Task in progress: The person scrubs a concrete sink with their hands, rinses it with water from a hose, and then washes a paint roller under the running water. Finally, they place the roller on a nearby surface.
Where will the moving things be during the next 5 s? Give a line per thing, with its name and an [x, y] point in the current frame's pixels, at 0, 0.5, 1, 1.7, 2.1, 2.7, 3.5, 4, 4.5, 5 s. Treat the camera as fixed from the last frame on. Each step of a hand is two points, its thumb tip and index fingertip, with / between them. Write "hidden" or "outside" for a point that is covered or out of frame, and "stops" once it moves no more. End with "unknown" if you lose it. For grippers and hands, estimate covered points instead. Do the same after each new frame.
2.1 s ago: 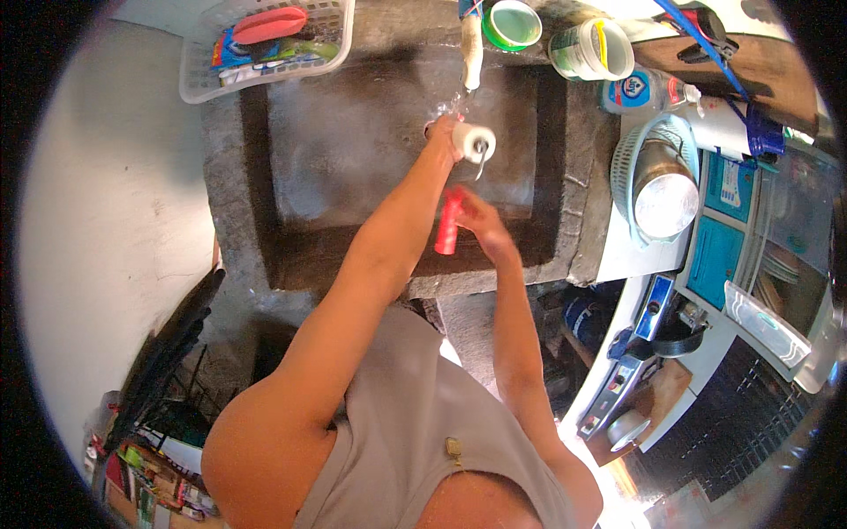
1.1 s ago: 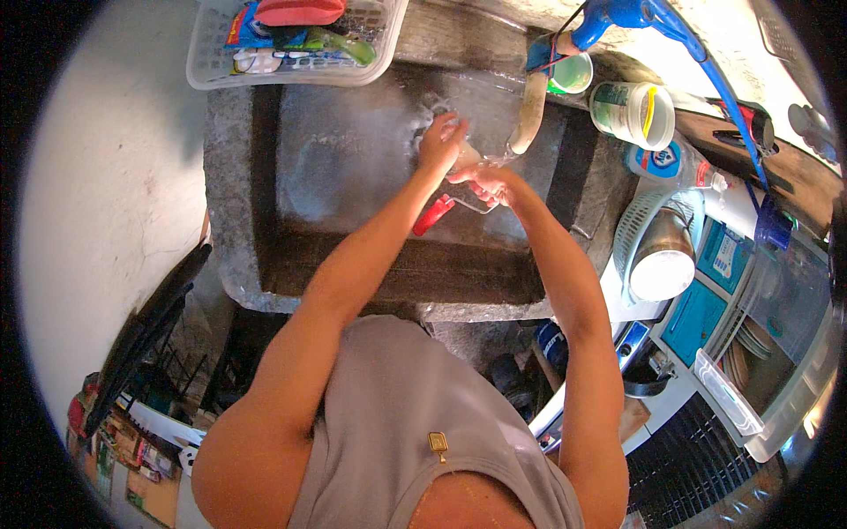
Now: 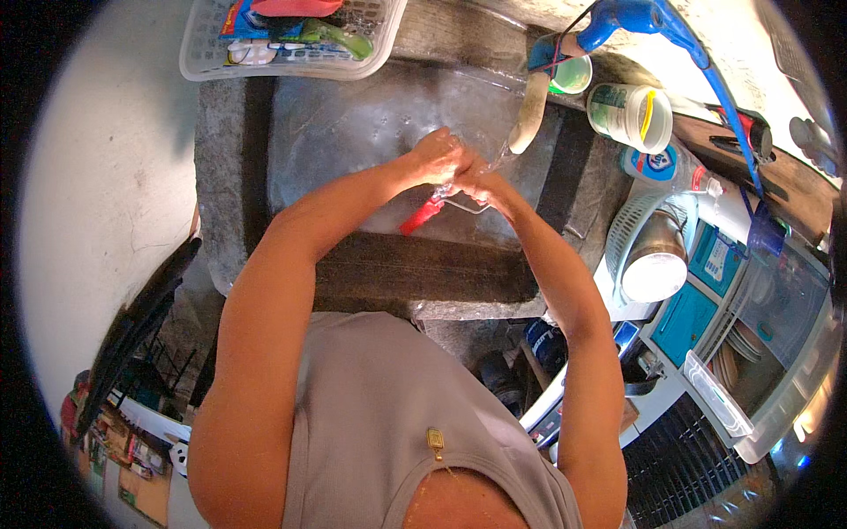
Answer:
white paint roller with red handle: [455, 177] [469, 183] [485, 193] [478, 201] [460, 207] [386, 204] [264, 332] [339, 332] [368, 186] [410, 174]
left hand: [456, 177]/[460, 162] [480, 177]/[484, 169] [489, 192]/[491, 188] [483, 209]/[478, 202] [464, 211]/[456, 202] [380, 234]/[376, 205] [199, 340]/[279, 283] [252, 346]/[374, 277] [356, 152]/[404, 154] [390, 139]/[431, 148]
right hand: [448, 190]/[455, 184] [462, 210]/[480, 204] [487, 226]/[499, 218] [482, 241]/[488, 234] [464, 243]/[466, 237] [549, 135]/[540, 122] [458, 69]/[450, 68] [374, 247]/[345, 224] [434, 243]/[410, 257] [456, 242]/[435, 255]

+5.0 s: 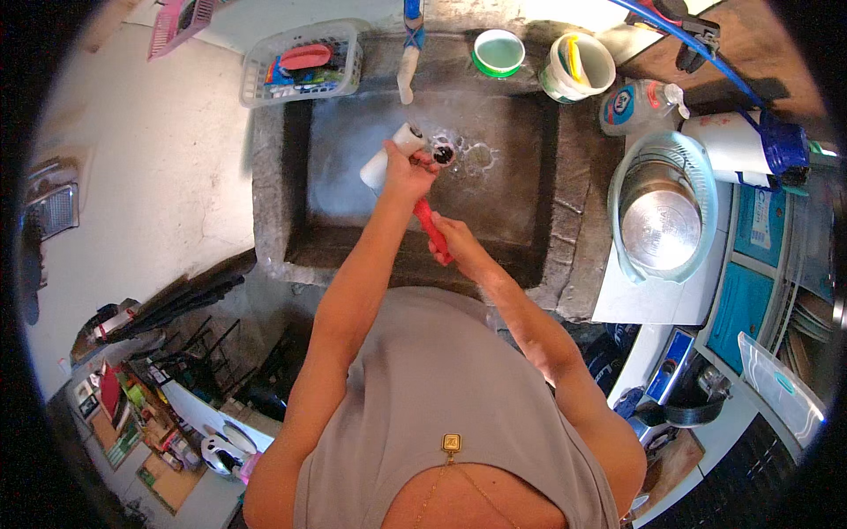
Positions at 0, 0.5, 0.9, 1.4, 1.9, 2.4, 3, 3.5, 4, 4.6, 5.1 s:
white paint roller with red handle: [394, 161] [338, 183] [333, 199] [298, 160] [339, 204] [368, 187] [548, 166] [526, 155] [479, 155] [401, 175] [311, 223]
left hand: [383, 141]/[414, 144] [343, 159]/[349, 169] [340, 169]/[335, 179] [324, 155]/[319, 159] [364, 220]/[349, 204] [287, 160]/[308, 153] [399, 85]/[420, 84] [487, 10]/outside [389, 65]/[367, 29] [282, 367]/[284, 366] [240, 352]/[241, 351]
right hand: [435, 213]/[422, 230] [376, 226]/[367, 252] [369, 234]/[357, 244] [348, 245]/[341, 249] [347, 171]/[332, 130] [408, 214]/[417, 200] [539, 226]/[549, 228] [525, 220]/[532, 228] [488, 231]/[497, 213] [418, 208]/[433, 189] [306, 238]/[319, 238]

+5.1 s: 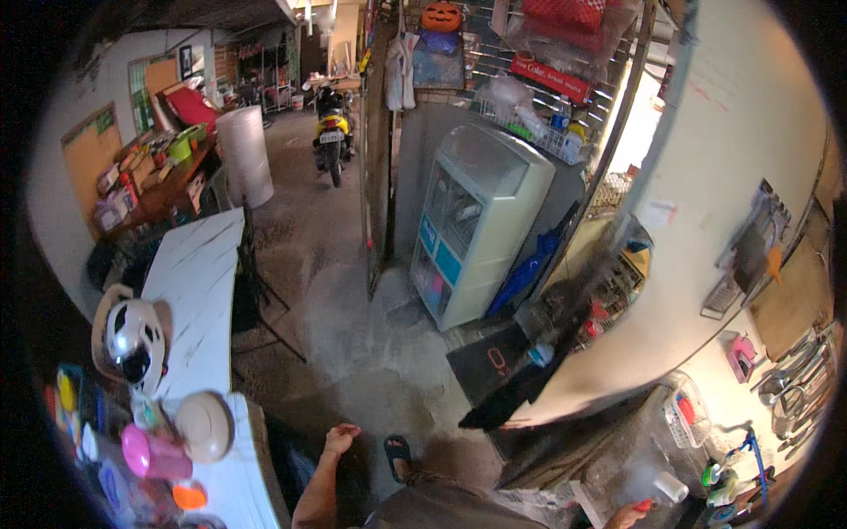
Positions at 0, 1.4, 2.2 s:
white paint roller with red handle: [667, 489] [409, 196] [356, 134]
left hand: [355, 429]/[355, 430] [299, 209]/[300, 212] [335, 114]/[340, 121]
right hand: [640, 492]/[643, 497] [377, 209]/[387, 209] [353, 143]/[359, 141]

